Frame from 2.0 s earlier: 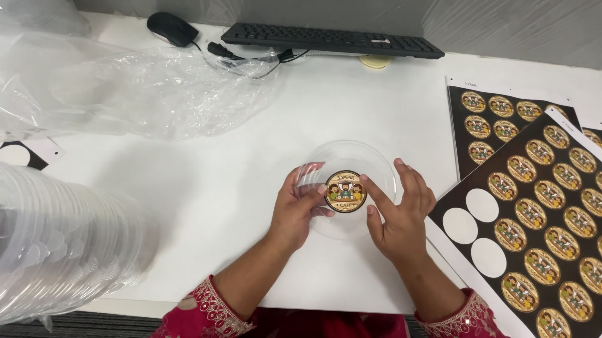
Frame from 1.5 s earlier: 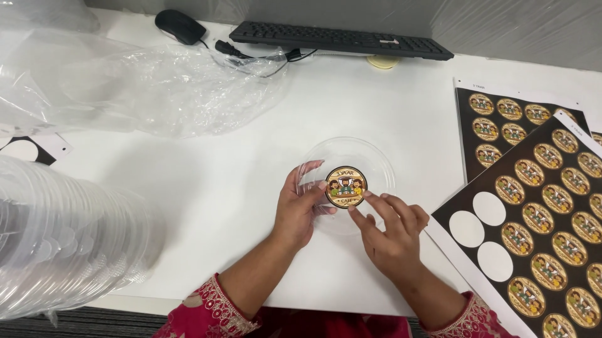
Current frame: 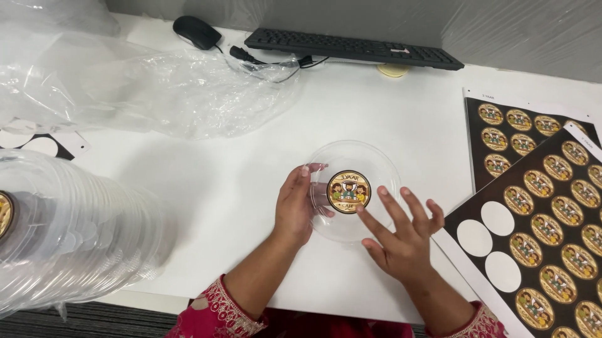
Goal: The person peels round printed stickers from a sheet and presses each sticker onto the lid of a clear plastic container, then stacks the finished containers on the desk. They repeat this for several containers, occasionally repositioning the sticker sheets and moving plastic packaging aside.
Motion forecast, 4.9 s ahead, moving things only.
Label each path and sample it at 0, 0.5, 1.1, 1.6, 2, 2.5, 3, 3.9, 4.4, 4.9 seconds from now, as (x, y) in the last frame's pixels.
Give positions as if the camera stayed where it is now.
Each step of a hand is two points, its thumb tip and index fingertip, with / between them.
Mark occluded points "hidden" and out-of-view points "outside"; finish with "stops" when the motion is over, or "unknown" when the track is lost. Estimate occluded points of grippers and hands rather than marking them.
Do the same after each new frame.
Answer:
clear plastic lid with round sticker: (350, 191) (314, 184) outside outside outside stops
clear plastic bag: (160, 89) (160, 89) (160, 89) (160, 89) (160, 89) (177, 135) (245, 154) (288, 199) (325, 222) (344, 214)
short stack of clear plastic lids: (71, 80) (71, 80) (71, 80) (71, 80) (71, 80) (71, 80) (71, 80) (216, 135) (270, 166) (293, 162)
left hand: (303, 168)/(321, 167) (279, 187)/(270, 164) outside outside outside/(185, 329) (285, 199)/(280, 169) (330, 214)/(330, 176) (208, 86)/(183, 89) (273, 116)/(271, 127) (234, 127)/(253, 120)
right hand: (363, 237)/(359, 207) (379, 242)/(383, 202) (371, 230)/(366, 200) (350, 231)/(347, 204) (269, 142)/(261, 119) (305, 183)/(288, 163) (394, 210)/(375, 197) (368, 231)/(355, 222) (317, 206)/(309, 191) (336, 191)/(328, 176)

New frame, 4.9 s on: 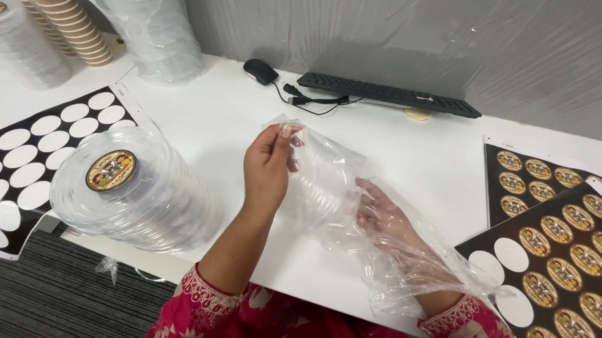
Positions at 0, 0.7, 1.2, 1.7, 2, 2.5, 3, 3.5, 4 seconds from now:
clear plastic bag: (362, 221) (371, 221) (385, 229) (396, 232) (394, 239) (406, 242) (412, 224) (398, 224) (331, 180)
short stack of clear plastic lids: (322, 180) (326, 193) (337, 203) (352, 205) (340, 221) (329, 220) (352, 216) (345, 236) (393, 216)
left hand: (288, 131)/(301, 129) (289, 172)/(276, 136) (300, 176)/(298, 146) (329, 169)/(329, 141) (339, 171)/(338, 142) (394, 194)/(398, 163) (349, 165)/(339, 131) (344, 134)/(331, 100) (223, 89)/(218, 74)
right hand: (357, 202)/(352, 190) (368, 184)/(361, 183) (380, 214)/(381, 201) (382, 217)/(387, 181) (376, 206)/(378, 196) (383, 213)/(370, 192) (392, 204)/(390, 186) (373, 226)/(377, 196) (425, 216)/(429, 192)

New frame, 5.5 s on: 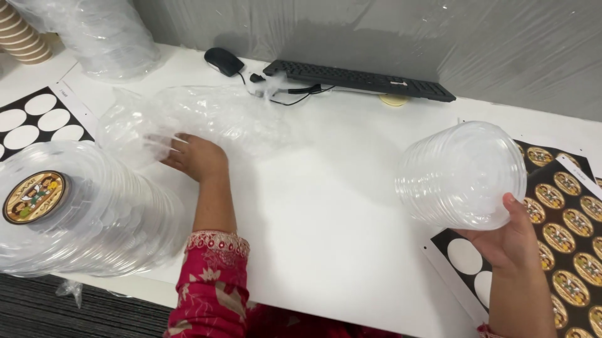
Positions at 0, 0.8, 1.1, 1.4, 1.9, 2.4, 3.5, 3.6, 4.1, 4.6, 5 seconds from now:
clear plastic bag: (198, 120) (154, 87) stops
short stack of clear plastic lids: (461, 177) (423, 187) (417, 189) (380, 207) (315, 219) (301, 174) (252, 155) stops
left hand: (207, 141)/(176, 129) (255, 124)/(251, 100) (329, 164)/(317, 142) (316, 200)/(324, 172) (250, 193)/(276, 154) (293, 217)/(265, 134) (279, 194)/(215, 154) (282, 193)/(216, 154) (281, 191)/(216, 154) (275, 187)/(212, 154) (275, 190)/(217, 152)
right hand: (508, 196)/(473, 175) (476, 199)/(435, 190) (459, 202)/(433, 185) (374, 244)/(431, 223) (336, 270)/(347, 277) (297, 228)/(327, 183) (277, 187)/(272, 173) (277, 188)/(270, 174) (270, 187)/(271, 183) (268, 186)/(268, 182) (271, 189)/(267, 187)

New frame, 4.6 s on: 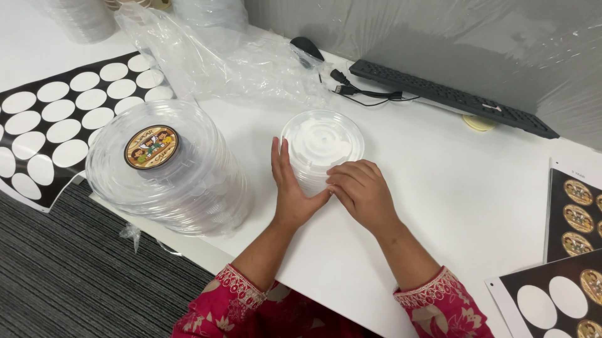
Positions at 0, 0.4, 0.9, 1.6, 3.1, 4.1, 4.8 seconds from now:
short stack of clear plastic lids: (322, 150) (323, 150) (331, 156) (322, 162) (315, 129) stops
clear plastic lid: hidden hidden hidden (357, 128) (446, 219) (460, 218) (469, 219)
clear plastic lid: hidden hidden hidden (356, 131) (443, 219) (457, 218) (465, 219)
left hand: (335, 186)/(282, 140) (334, 189)/(286, 140) (332, 186)/(295, 141) (334, 188)/(306, 150) (422, 199)/(423, 205) (454, 262)/(454, 256) (442, 255)/(440, 253)
right hand: (331, 184)/(333, 179) (335, 187)/(331, 185) (332, 186)/(334, 182) (420, 128)/(421, 125) (442, 261)/(452, 248) (456, 265)/(474, 254) (445, 262)/(456, 252)

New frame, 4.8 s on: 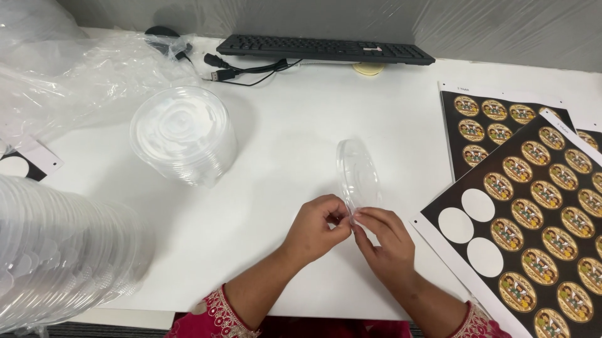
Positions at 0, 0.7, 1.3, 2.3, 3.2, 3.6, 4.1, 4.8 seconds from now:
clear plastic lid: (360, 177) (349, 189) (342, 201) (323, 224) (322, 245) (316, 226) (337, 218) (327, 225)
clear plastic lid: (357, 178) (346, 191) (339, 203) (320, 226) (320, 249) (313, 229) (333, 221) (323, 226)
left hand: (348, 221)/(345, 220) (362, 232)/(362, 233) (363, 239)/(361, 240) (348, 265)/(345, 267) (346, 277)/(346, 283) (341, 261)/(341, 275) (364, 289)/(339, 255) (340, 279)/(325, 289)
right hand: (352, 226)/(355, 215) (372, 222)/(374, 206) (377, 221)/(375, 213) (350, 267)/(356, 245) (363, 254)/(358, 251) (349, 261)/(347, 236) (370, 247)/(360, 231) (357, 251)/(348, 230)

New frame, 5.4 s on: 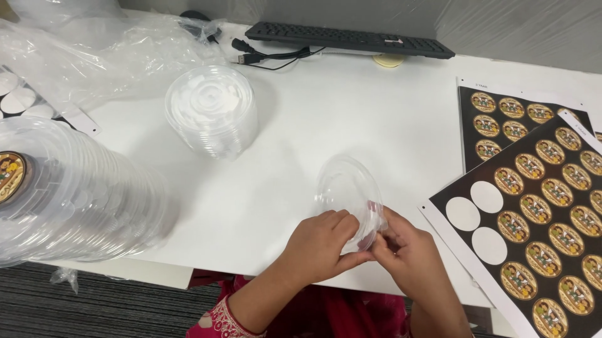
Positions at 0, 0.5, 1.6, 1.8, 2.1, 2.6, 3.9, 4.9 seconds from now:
clear plastic lid: (350, 200) (354, 196) (382, 206) (399, 200) (419, 180) (338, 192) (360, 197) (360, 197)
clear plastic lid: (346, 202) (349, 200) (313, 181) (285, 184) (225, 111) (199, 96) (291, 107) (291, 107)
black sheet of round printed stickers: (538, 223) (538, 223) (538, 223) (538, 223) (538, 223) (538, 223) outside outside
left hand: (372, 256)/(348, 233) (363, 248)/(344, 236) (284, 189)/(277, 191) (246, 175)/(239, 165) (179, 128)/(162, 111) (184, 118)/(147, 104) (492, 212)/(482, 186) (517, 240)/(511, 229)
right hand: (376, 238)/(373, 206) (371, 238)/(372, 204) (419, 230)/(408, 202) (449, 216)/(437, 202) (431, 228)/(434, 210) (352, 234)/(346, 224) (476, 284)/(501, 250) (528, 276)/(547, 257)

